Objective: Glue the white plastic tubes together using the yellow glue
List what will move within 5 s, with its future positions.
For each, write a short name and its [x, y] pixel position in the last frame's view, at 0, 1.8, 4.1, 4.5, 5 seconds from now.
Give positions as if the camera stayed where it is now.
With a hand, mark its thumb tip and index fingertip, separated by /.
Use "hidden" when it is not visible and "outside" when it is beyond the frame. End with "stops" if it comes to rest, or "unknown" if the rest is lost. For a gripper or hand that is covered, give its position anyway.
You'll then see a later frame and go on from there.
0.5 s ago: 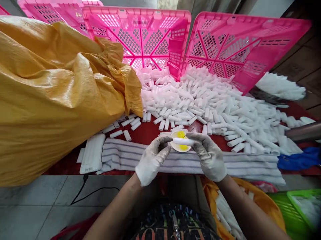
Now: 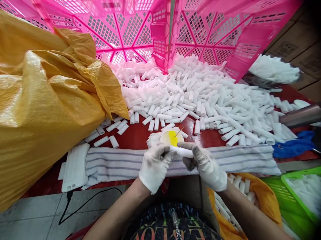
white plastic tube: hidden hidden [128, 142] [140, 137] [155, 140]
white plastic tube: hidden hidden [211, 129] [180, 139] [182, 143]
left hand: [175, 152]/[174, 151] [147, 139]/[146, 134] [128, 143]/[131, 136] [144, 138]/[142, 134] [160, 142]/[157, 136]

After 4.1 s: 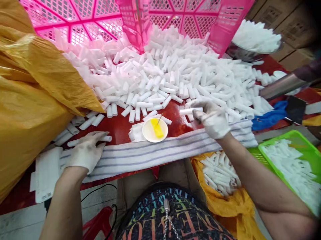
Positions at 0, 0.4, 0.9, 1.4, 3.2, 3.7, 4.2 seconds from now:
white plastic tube: [104, 139] [118, 131] [134, 132] [133, 137] hidden hidden hidden
white plastic tube: [191, 111] [161, 127] [162, 130] hidden hidden hidden hidden
white plastic tube: hidden hidden hidden hidden [128, 116] [127, 128] [125, 131]
white plastic tube: hidden hidden hidden hidden [179, 120] [159, 128] [160, 132]
left hand: [105, 139]/[108, 131] [123, 132]/[121, 128] [138, 133]/[135, 127] [139, 138]/[136, 132] [130, 120]/[127, 112] [129, 130]/[128, 125] [132, 133]/[125, 127]
right hand: [190, 110]/[186, 108] [163, 126]/[162, 123] [164, 132]/[162, 126] unknown

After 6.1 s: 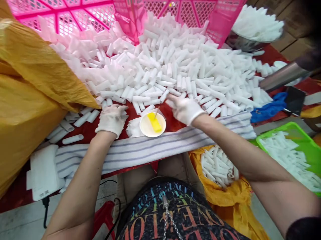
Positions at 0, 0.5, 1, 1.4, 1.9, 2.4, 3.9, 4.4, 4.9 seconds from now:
white plastic tube: hidden [109, 122] [116, 120] [129, 125] [129, 128] [142, 130] hidden hidden hidden
white plastic tube: hidden hidden [178, 104] [156, 121] [160, 126] [166, 126] hidden hidden hidden
white plastic tube: hidden hidden hidden hidden hidden hidden hidden [100, 123] [122, 121]
white plastic tube: hidden hidden hidden hidden hidden hidden hidden [174, 112] [157, 124]
left hand: [126, 116]/[126, 109] [116, 125]/[110, 116] [121, 122]/[117, 118] [133, 126]/[131, 121] [134, 128]/[129, 124] [147, 131]/[144, 124] [104, 119]/[102, 114] [100, 126]/[103, 117] [127, 122]/[125, 119]

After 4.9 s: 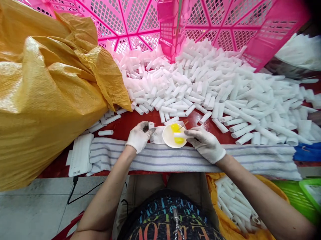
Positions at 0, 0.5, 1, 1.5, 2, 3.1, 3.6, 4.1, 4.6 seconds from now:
white plastic tube: [150, 126] [155, 135] [172, 143] [190, 160] hidden hidden hidden hidden hidden
white plastic tube: [182, 135] [183, 140] [190, 143] [201, 161] hidden hidden hidden hidden hidden
white plastic tube: hidden hidden hidden hidden hidden [218, 124] [205, 127] [193, 129] [182, 132]
left hand: [155, 128]/[152, 124] [159, 136]/[155, 132] [179, 146]/[176, 138] [194, 148]/[194, 161] [178, 153]/[166, 122] [160, 112]/[164, 108] [152, 121]/[154, 116] [136, 121]/[144, 114] [140, 121]/[143, 116]
right hand: [187, 138]/[185, 131] [187, 142]/[185, 138] [196, 137]/[192, 137] [206, 152]/[203, 160] [208, 138]/[203, 125] [212, 117]/[215, 118] unknown

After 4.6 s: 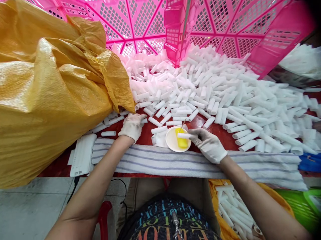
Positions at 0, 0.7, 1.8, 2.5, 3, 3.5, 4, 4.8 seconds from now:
white plastic tube: [185, 136] [185, 147] [190, 157] hidden hidden hidden hidden hidden
white plastic tube: [143, 121] [148, 128] [180, 156] hidden hidden hidden hidden hidden
white plastic tube: hidden hidden hidden [210, 123] [201, 135] [187, 138] [187, 146] [194, 143]
white plastic tube: hidden hidden hidden hidden hidden [153, 122] [159, 135] [179, 145]
left hand: [143, 123]/[146, 118] [148, 129]/[148, 125] [188, 145]/[185, 161] [145, 111]/[153, 104] [154, 123]/[157, 117] [154, 124]/[153, 119] [165, 138]/[160, 130] [185, 150]/[184, 143]
right hand: [188, 137]/[188, 134] [188, 148]/[191, 151] [193, 156]/[194, 157] unknown

